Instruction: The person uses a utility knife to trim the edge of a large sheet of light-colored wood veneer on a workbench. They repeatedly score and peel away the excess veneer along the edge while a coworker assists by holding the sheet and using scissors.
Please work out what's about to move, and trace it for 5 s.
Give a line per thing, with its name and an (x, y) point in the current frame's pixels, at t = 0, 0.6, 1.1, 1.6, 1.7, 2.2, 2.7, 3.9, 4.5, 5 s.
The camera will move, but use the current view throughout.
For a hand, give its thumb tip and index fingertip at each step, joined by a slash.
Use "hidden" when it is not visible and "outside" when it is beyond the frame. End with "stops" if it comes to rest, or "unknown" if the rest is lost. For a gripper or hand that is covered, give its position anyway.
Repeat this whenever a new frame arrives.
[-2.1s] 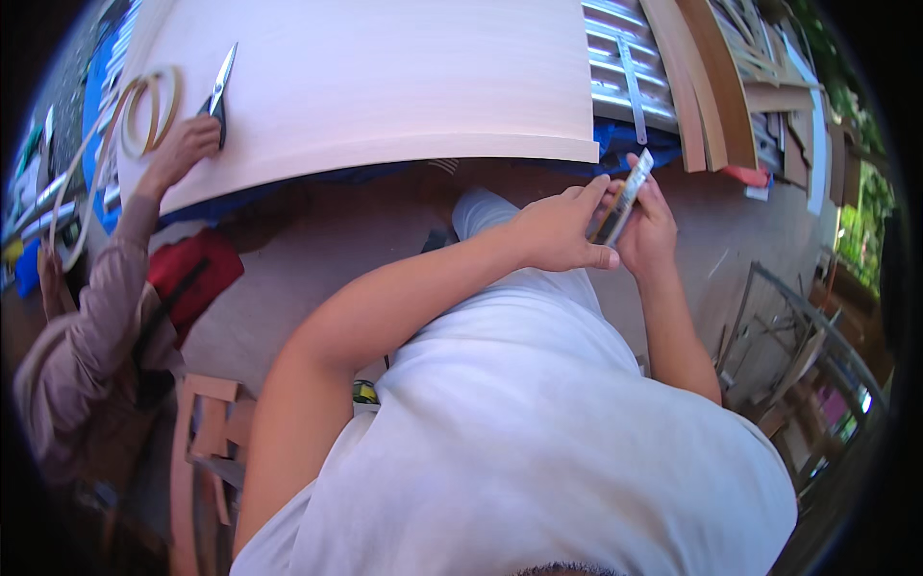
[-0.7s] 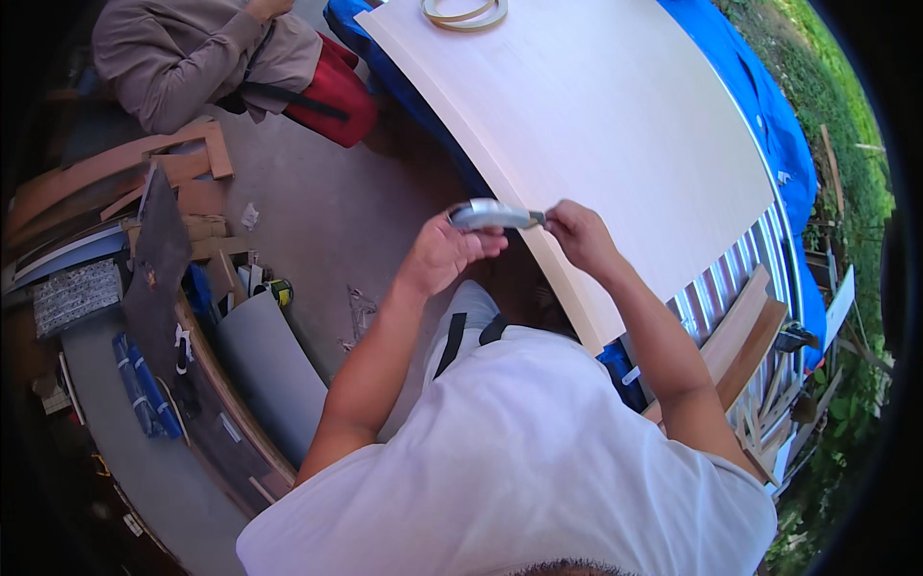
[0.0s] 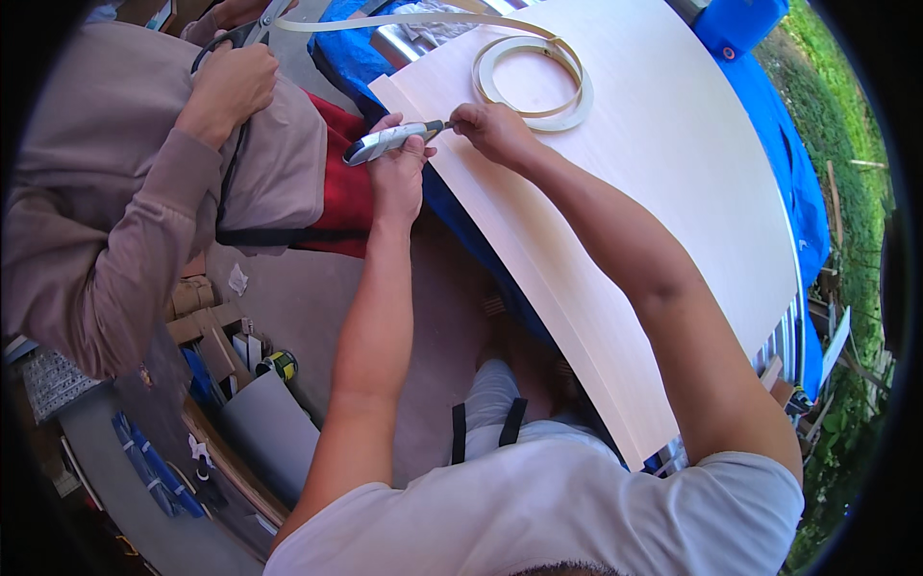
silver and black utility knife: (392, 140) (338, 77) (338, 80) (342, 81) (342, 80) (344, 80) (347, 82) (380, 129) (416, 177) (453, 226)
left hand: (413, 131)/(403, 114) (361, 69)/(360, 61) (362, 73)/(362, 65) (364, 75)/(366, 65) (364, 74)/(366, 65) (366, 75)/(369, 66) (370, 77)/(373, 69) (407, 123)/(408, 114) (449, 174)/(446, 162) (491, 232)/(485, 214)
right hand: (458, 126)/(455, 124) (393, 69)/(389, 64) (391, 73)/(389, 69) (392, 74)/(389, 70) (393, 74)/(389, 68) (395, 73)/(389, 69) (397, 75)/(391, 73) (435, 116)/(429, 114) (471, 161)/(467, 159) (503, 205)/(500, 201)

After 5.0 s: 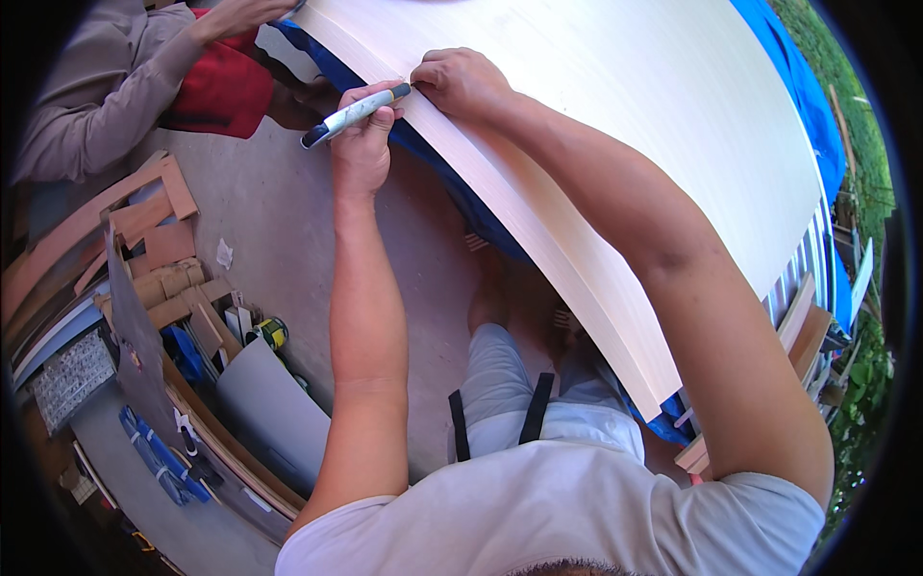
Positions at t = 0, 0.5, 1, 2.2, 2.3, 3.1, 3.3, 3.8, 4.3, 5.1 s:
silver and black utility knife: (356, 111) (406, 160) (460, 222) (560, 351) (564, 356) (604, 402) (612, 412) (628, 429) (540, 518) (385, 498)
left hand: (388, 99)/(385, 88) (446, 156)/(440, 137) (505, 226)/(495, 199) (603, 362)/(597, 331) (606, 366)/(601, 336) (639, 406)/(639, 390) (647, 419)/(645, 401) (655, 439)/(656, 423) (564, 508)/(561, 499) (403, 500)/(402, 498)
right hand: (418, 85)/(417, 84) (466, 129)/(463, 125) (516, 182)/(513, 180) (602, 299)/(601, 295) (606, 303)/(605, 299) (639, 355)/(639, 353) (644, 365)/(645, 363) (658, 395)/(659, 393) (647, 433)/(675, 406) (544, 404)/(545, 349)

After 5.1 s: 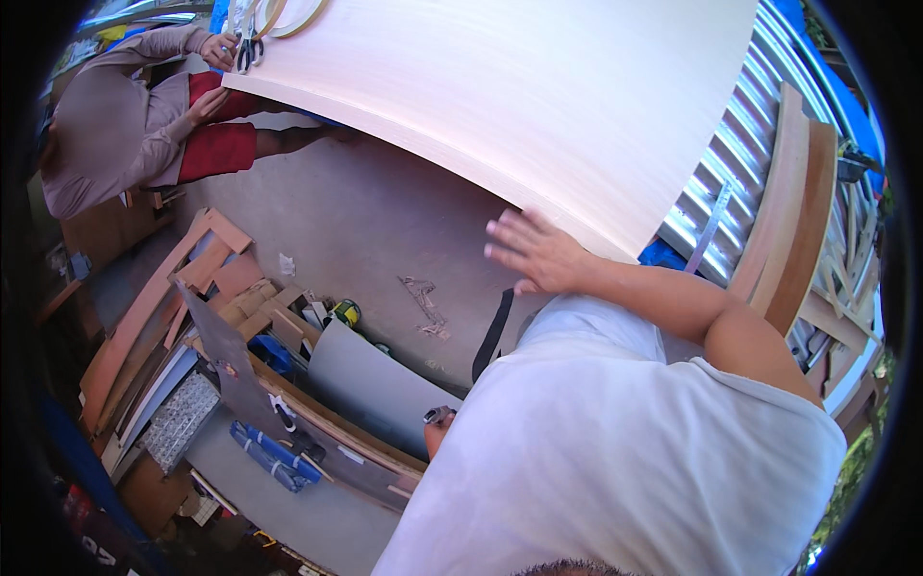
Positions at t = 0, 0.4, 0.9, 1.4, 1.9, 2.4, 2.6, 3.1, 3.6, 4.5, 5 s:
silver and black utility knife: (437, 416) (409, 398) (377, 328) (294, 296) (290, 277) (226, 164) (216, 124) (217, 92) (218, 99) stops
left hand: (453, 416)/(453, 415) (423, 395)/(421, 392) (385, 330)/(382, 326) (311, 294)/(310, 290) (298, 274)/(296, 267) (227, 157)/(235, 145) (212, 118)/(220, 105) (218, 82)/(220, 78) (222, 88)/(221, 84) stops
right hand: (517, 283)/(495, 233) (488, 278)/(460, 240) (417, 177)/(413, 123) (295, 131)/(285, 91) (278, 179)/(266, 171) (266, 134)/(262, 130) (255, 92)/(253, 90) (252, 58)/(252, 56) (246, 62)/(248, 59) stops

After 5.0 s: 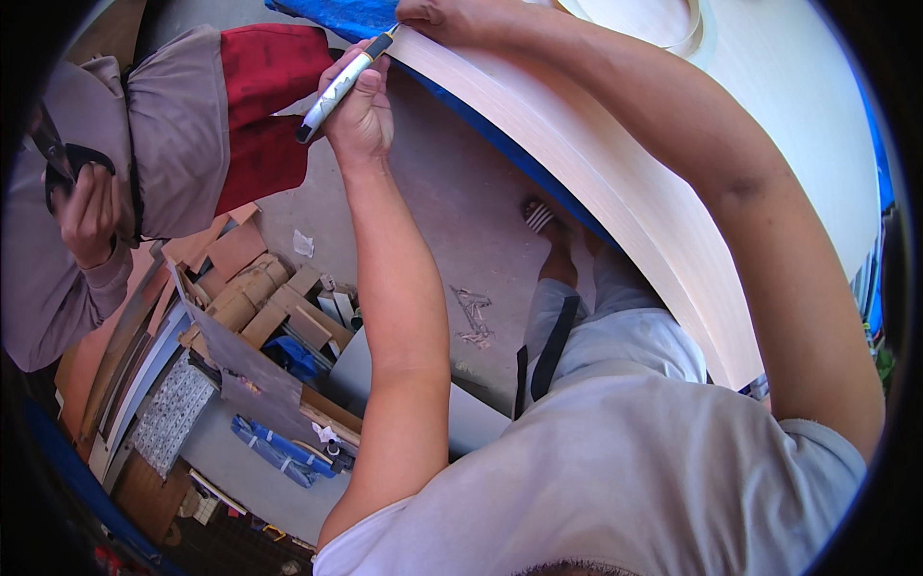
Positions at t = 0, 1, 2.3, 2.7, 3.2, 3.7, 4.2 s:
silver and black utility knife: (345, 85) (365, 98) (457, 141) (484, 168) (534, 207) (577, 245) (603, 277)
left hand: (370, 68)/(352, 51) (398, 81)/(372, 61) (496, 130)/(470, 103) (524, 163)/(501, 135) (580, 212)/(559, 178) (620, 255)/(603, 225) (642, 286)/(630, 262)
right hand: (415, 22)/(425, 20) (435, 30)/(448, 25) (535, 81)/(545, 81) (561, 113)/(570, 114) (607, 158)/(614, 157) (641, 200)/(647, 199) (662, 234)/(667, 232)

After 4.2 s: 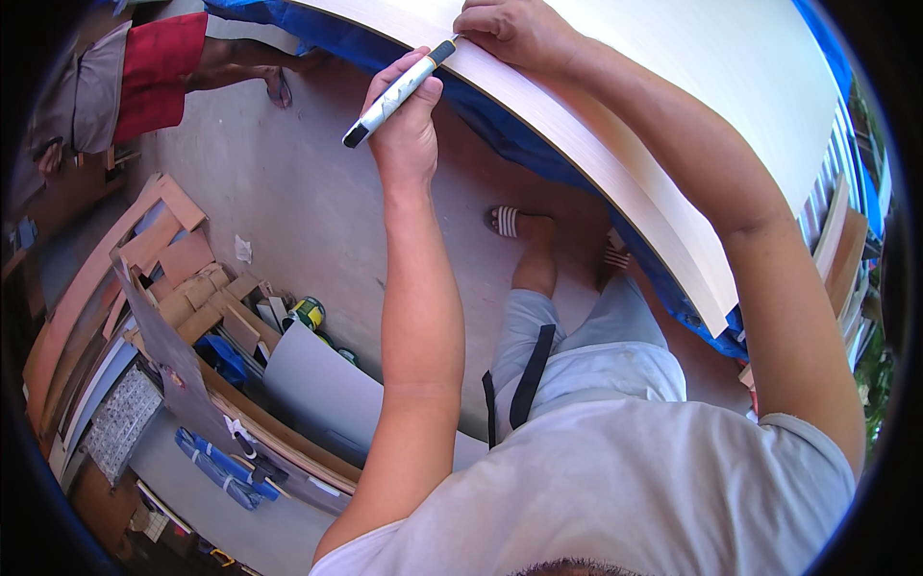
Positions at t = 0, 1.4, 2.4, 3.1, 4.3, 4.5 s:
silver and black utility knife: (399, 92) (570, 229) (640, 306) (663, 337) (484, 454) (479, 441)
left hand: (438, 74)/(417, 57) (610, 225)/(592, 201) (671, 305)/(660, 286) (693, 337)/(682, 317) (501, 448)/(491, 445) (495, 440)/(487, 435)
right hand: (469, 38)/(474, 34) (622, 175)/(622, 169) (680, 256)/(681, 253) (698, 285)/(701, 286) (691, 312)/(730, 278) (652, 308)/(686, 264)

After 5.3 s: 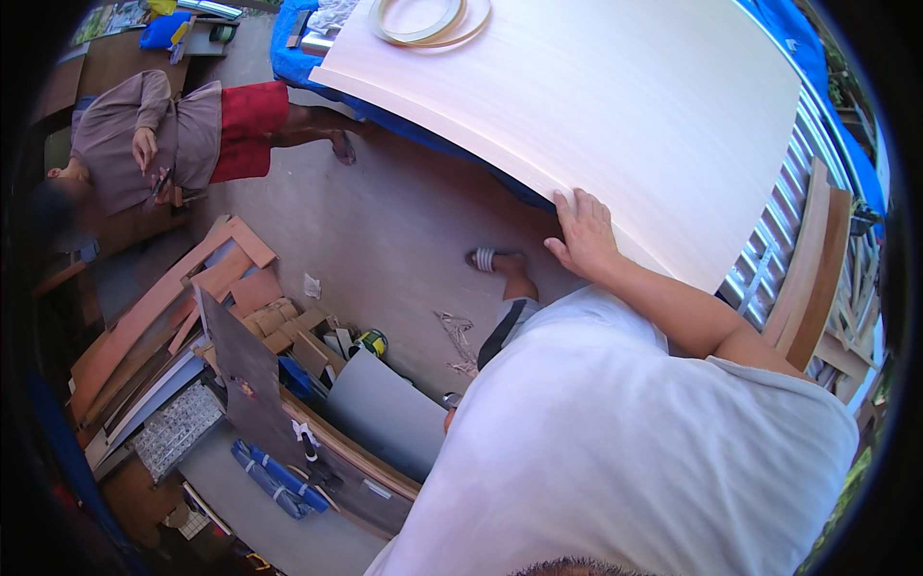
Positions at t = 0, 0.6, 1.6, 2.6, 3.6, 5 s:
silver and black utility knife: (453, 400) (349, 332) (328, 239) (358, 260) (332, 229) (347, 236)
left hand: (470, 404)/(465, 399) (360, 337)/(358, 332) (337, 254)/(335, 249) (366, 275)/(365, 269) (335, 239)/(337, 236) (355, 244)/(355, 239)
right hand: (551, 241)/(560, 191) (314, 121)/(317, 82) (537, 229)/(570, 195) (676, 317)/(710, 318) (412, 166)/(440, 129) (350, 208)/(352, 208)

